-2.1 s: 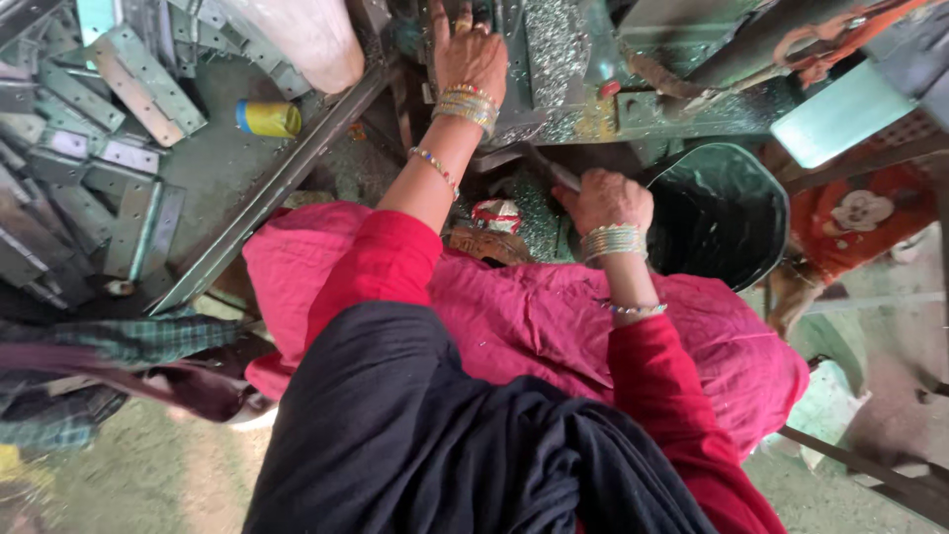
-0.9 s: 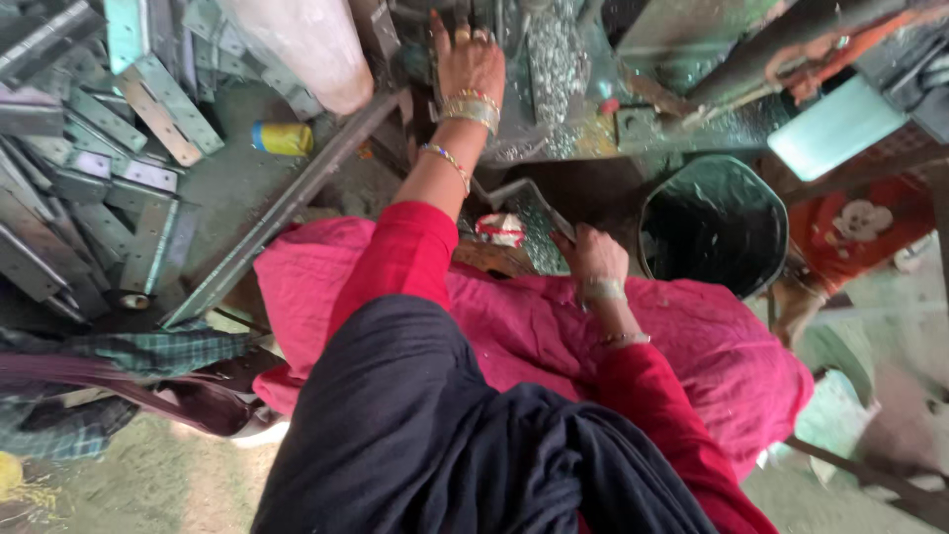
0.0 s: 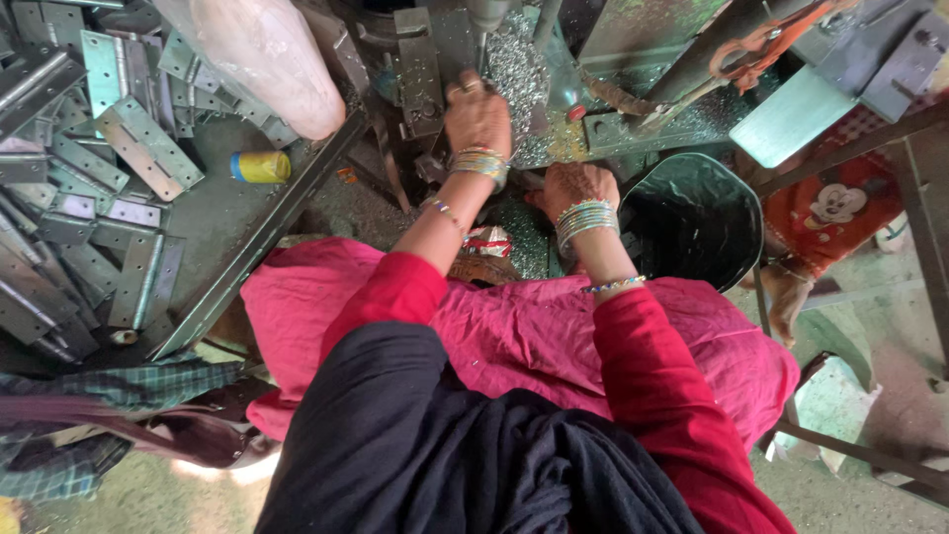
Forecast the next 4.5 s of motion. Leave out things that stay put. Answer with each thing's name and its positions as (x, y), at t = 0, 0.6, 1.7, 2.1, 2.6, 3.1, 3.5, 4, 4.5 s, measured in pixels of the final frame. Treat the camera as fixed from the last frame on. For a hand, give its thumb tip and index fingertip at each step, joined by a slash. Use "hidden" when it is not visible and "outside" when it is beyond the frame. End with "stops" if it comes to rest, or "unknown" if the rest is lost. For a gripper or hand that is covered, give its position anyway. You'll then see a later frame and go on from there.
bent metal press lever: (534, 181) (524, 180) (535, 224) (535, 216) (536, 217) (515, 183) (510, 172) (527, 166) (529, 167)
steel butt hinge: (474, 62) (471, 109) (454, 78) (450, 55) (445, 41) (348, 92) hidden hidden hidden
steel butt hinge: (150, 148) (150, 148) (150, 148) (150, 148) (150, 148) (150, 148) (244, 142) (365, 134) (471, 109)
left hand: (494, 96)/(485, 96) (486, 134)/(472, 129) (465, 130)/(456, 123) (463, 97)/(458, 89) (450, 57)/(443, 52) (340, 108)/(327, 98) (158, 148)/(139, 142) (352, 159)/(328, 110) (485, 158)/(477, 149)
right hand: (527, 200)/(560, 187) (523, 199)/(555, 190) (520, 239)/(550, 243) (523, 225)/(555, 232) (526, 227)/(559, 227) (541, 174)/(568, 180) (530, 142)/(562, 159) (544, 150)/(582, 158) (533, 187)/(570, 175)

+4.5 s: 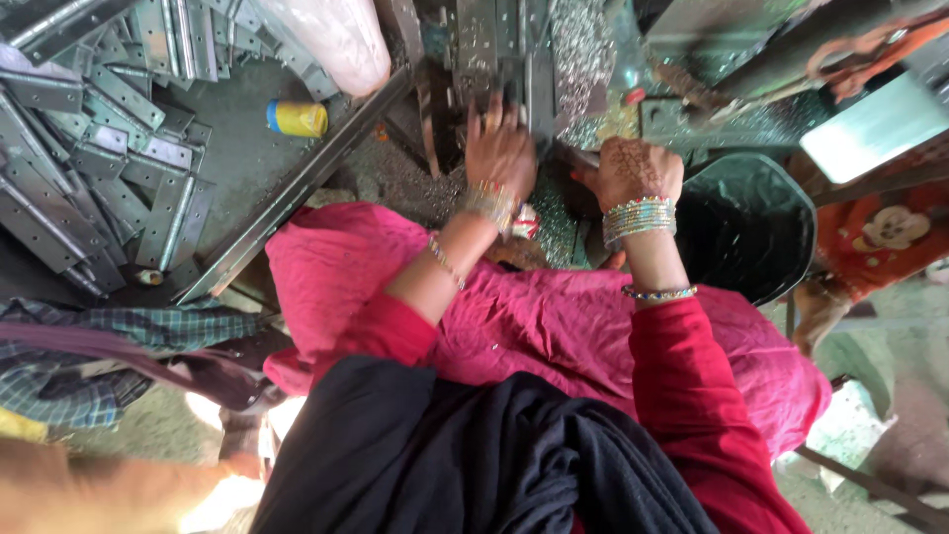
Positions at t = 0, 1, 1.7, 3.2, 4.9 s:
bent metal press lever: (574, 156) (571, 161) (568, 222) (581, 169) (559, 194)
steel butt hinge: (520, 86) (522, 49) (514, 73) (528, 129) (510, 70)
left hand: (527, 140)/(520, 129) (525, 99)/(512, 99) (514, 105)/(507, 103) (511, 161)/(518, 138) (507, 100)/(502, 90)
right hand: (574, 177)/(615, 169) (571, 191)/(610, 192) (556, 233)/(587, 242) (597, 121)/(622, 123) (573, 200)/(594, 223)

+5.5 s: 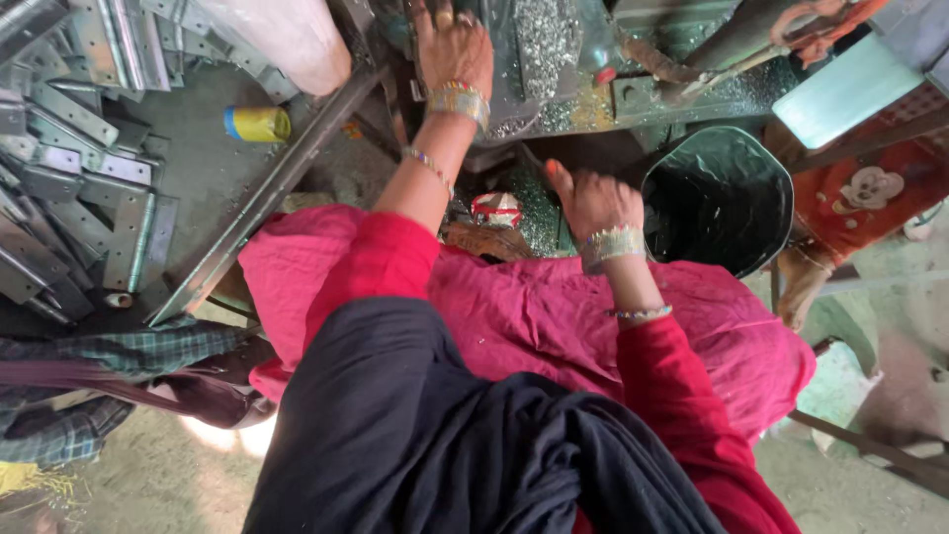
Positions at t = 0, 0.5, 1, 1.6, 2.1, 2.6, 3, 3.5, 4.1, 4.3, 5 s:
bent metal press lever: (540, 168) (545, 182) (525, 153) (532, 169) (488, 177) (560, 181) (560, 181) (544, 159) (553, 201) (557, 206) (554, 193)
steel butt hinge: (126, 39) hidden hidden (155, 98) (260, 163) (471, 196) (483, 158) (496, 94) (489, 72) (493, 79) (486, 46)
right hand: (554, 174)/(581, 198) (563, 192)/(585, 213) (558, 130)/(592, 145) (565, 142)/(597, 153) (505, 175)/(523, 160) (473, 205)/(484, 175) (553, 174)/(573, 131) (555, 162)/(582, 157) (548, 212)/(588, 219) (546, 215)/(584, 222) (551, 207)/(591, 212)

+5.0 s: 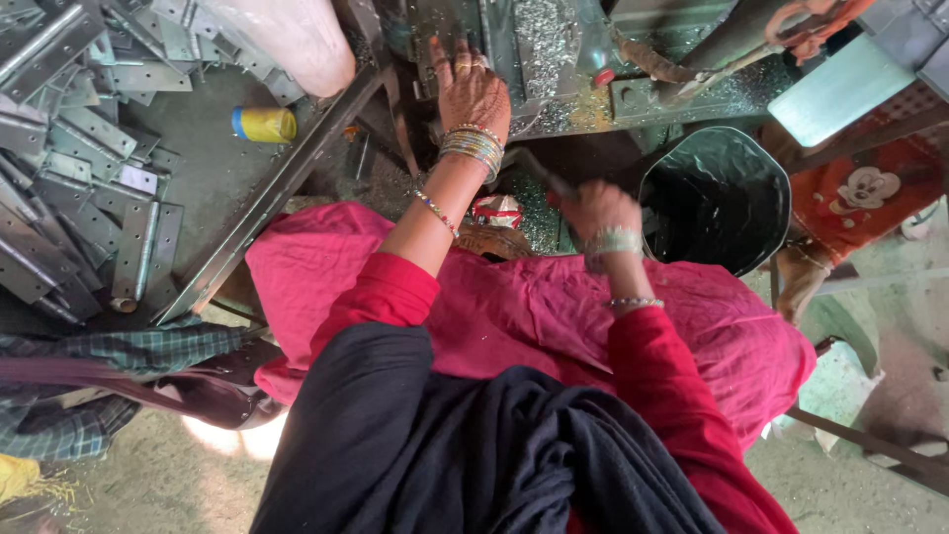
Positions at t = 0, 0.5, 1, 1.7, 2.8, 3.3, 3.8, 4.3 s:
bent metal press lever: (552, 181) (548, 191) (559, 189) (554, 177) (555, 172) (539, 158) (544, 197) (538, 199)
steel butt hinge: (486, 40) (485, 28) outside (492, 86) (495, 65) (491, 68) (488, 75) (478, 62)
left hand: (491, 88)/(482, 79) (489, 68)/(481, 51) (484, 16)/(480, 4) (470, 117)/(473, 88) (495, 102)/(493, 82) (500, 121)/(480, 92) (485, 111)/(479, 101) (481, 101)/(474, 91)
right hand: (548, 197)/(586, 202) (541, 208)/(571, 213) (549, 203)/(578, 207) (563, 143)/(589, 154) (560, 139)/(584, 152) (548, 147)/(579, 161) (550, 200)/(574, 222) (548, 198)/(573, 217)

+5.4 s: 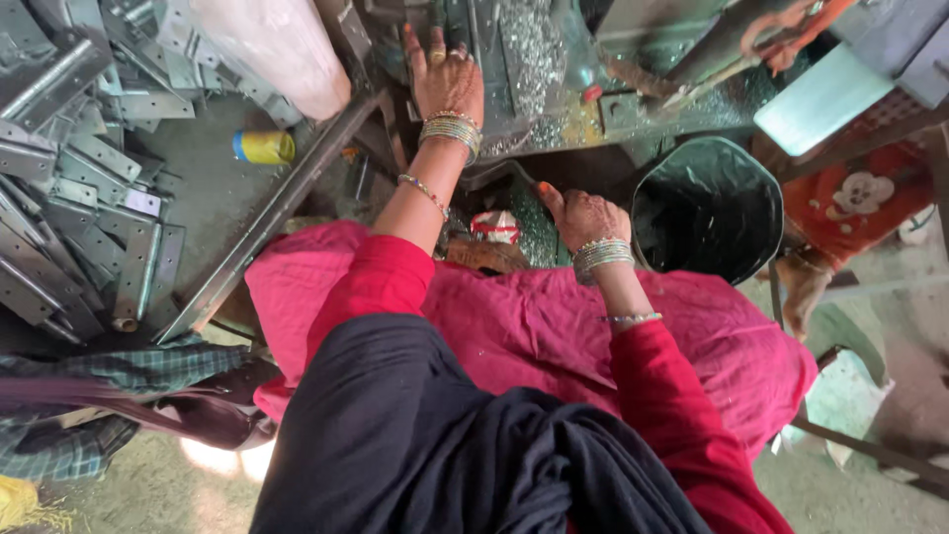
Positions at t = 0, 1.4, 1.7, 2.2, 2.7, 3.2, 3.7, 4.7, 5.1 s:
bent metal press lever: (534, 184) (540, 180) (540, 190) (536, 183) (536, 184) (539, 193) (551, 175) (536, 156) (533, 156)
steel butt hinge: (476, 37) (483, 44) (483, 35) (476, 35) (480, 44) (477, 31) (491, 18) hidden hidden
steel butt hinge: (148, 273) (148, 273) (148, 273) (148, 273) (148, 273) (148, 273) (148, 273) (90, 256) (112, 260)
left hand: (469, 60)/(467, 52) (480, 68)/(468, 59) (475, 60)/(467, 52) (472, 61)/(464, 53) (470, 62)/(462, 57) (476, 45)/(468, 42) (479, 50)/(470, 41) (130, 255)/(107, 248) (180, 251)/(148, 231)
right hand: (550, 189)/(573, 209) (547, 185)/(578, 209) (545, 189)/(574, 211) (550, 189)/(575, 212) (544, 179)/(574, 204) (550, 192)/(577, 216) (556, 189)/(584, 214) (552, 135)/(589, 141) (546, 149)/(584, 152)

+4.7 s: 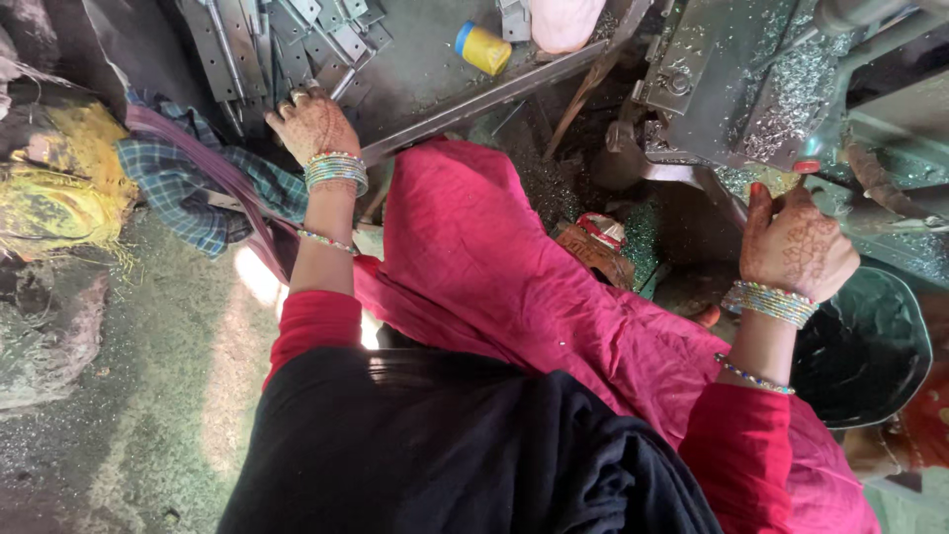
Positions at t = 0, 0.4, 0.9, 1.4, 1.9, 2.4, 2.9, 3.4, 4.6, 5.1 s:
bent metal press lever: (727, 202) (724, 201) (725, 202) (717, 202) (716, 207) (722, 202) (726, 198) (721, 196) (716, 220) (725, 236)
steel butt hinge: (338, 88) (357, 98) (415, 72) (422, 84) (431, 82) (548, 83) (760, 117) (747, 101) (737, 115) (777, 182)
left hand: (326, 103)/(312, 88) (362, 120)/(348, 90) (424, 94)/(403, 44) (424, 104)/(415, 75) (423, 97)/(417, 45) (510, 88)/(506, 35) (694, 145)/(709, 114) (694, 138)/(705, 116) (703, 151)/(720, 99) (713, 206)/(722, 166)
right hand: (758, 191)/(790, 215) (745, 201)/(777, 222) (739, 208)/(769, 227) (733, 211)/(763, 230) (729, 212)/(758, 230) (733, 212)/(766, 231) (734, 211)/(769, 224) (734, 214)/(765, 228) (728, 223)/(760, 237) (716, 232)/(781, 183)

